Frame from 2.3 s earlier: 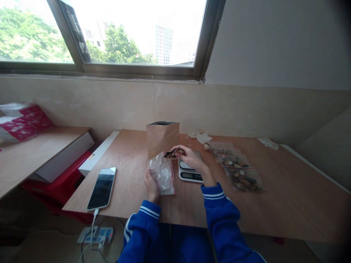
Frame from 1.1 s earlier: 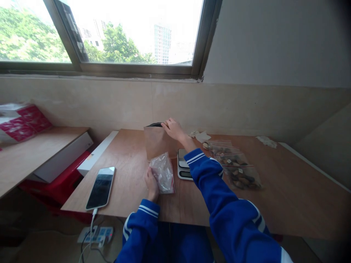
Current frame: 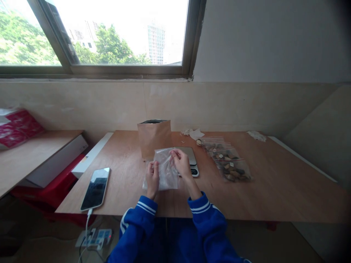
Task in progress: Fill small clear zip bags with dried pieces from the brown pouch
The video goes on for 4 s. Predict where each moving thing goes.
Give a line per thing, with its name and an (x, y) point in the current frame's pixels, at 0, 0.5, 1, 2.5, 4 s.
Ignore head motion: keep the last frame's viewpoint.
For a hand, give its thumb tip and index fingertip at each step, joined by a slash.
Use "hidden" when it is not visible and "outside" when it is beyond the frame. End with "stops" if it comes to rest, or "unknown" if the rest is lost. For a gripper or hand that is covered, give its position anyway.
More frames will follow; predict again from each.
clear zip bag: (166, 167) (166, 169) (157, 175) (161, 187) (161, 187)
clear zip bag with small white label: (236, 172) (236, 172) (235, 171) (181, 191) (178, 170)
left hand: (158, 163)/(159, 166) (157, 161)/(154, 164) (148, 169)/(144, 167) (180, 180)/(176, 186) (156, 168)/(164, 172)
right hand: (171, 150)/(169, 154) (168, 172)/(169, 171) (220, 176)/(226, 171) (199, 166)/(201, 163) (194, 167)/(190, 170)

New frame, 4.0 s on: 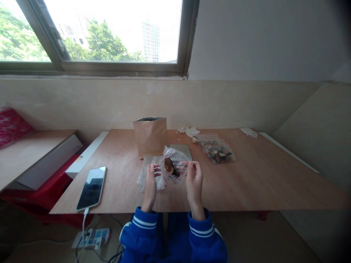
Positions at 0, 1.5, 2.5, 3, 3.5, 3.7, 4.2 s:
clear zip bag with small white label: (173, 166) (151, 163) hidden (151, 159) stops
handful of dark dried slices: hidden (155, 158) (151, 113) (152, 116) (152, 120) stops
left hand: (152, 165)/(160, 168) (148, 161)/(152, 160) unknown
right hand: (189, 162)/(186, 166) (153, 157)/(153, 158) (148, 112)/(150, 114) (152, 115)/(151, 116) (148, 123)/(148, 123) stops

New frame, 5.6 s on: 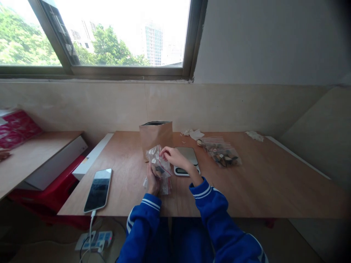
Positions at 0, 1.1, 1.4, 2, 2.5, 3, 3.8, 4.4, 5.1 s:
clear zip bag with small white label: (160, 164) (163, 165) (163, 165) (163, 164) (163, 164) (166, 165) (160, 164) (160, 164) (168, 165)
handful of dark dried slices: (160, 170) (166, 168) (166, 167) (166, 166) (166, 165) (167, 166) (160, 114) (155, 125) hidden
right hand: (165, 153)/(160, 156) (158, 171)/(159, 167) unknown

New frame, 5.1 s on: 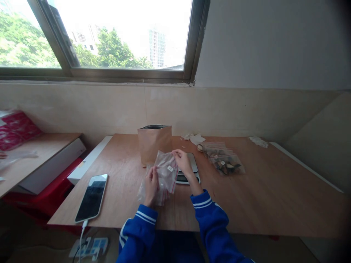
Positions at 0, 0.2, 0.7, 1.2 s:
clear zip bag with small white label: (166, 172) (167, 172) (157, 181) (157, 181)
right hand: (171, 150)/(170, 154) (177, 149)/(176, 151) (199, 179)/(196, 177) (162, 201)/(163, 181)

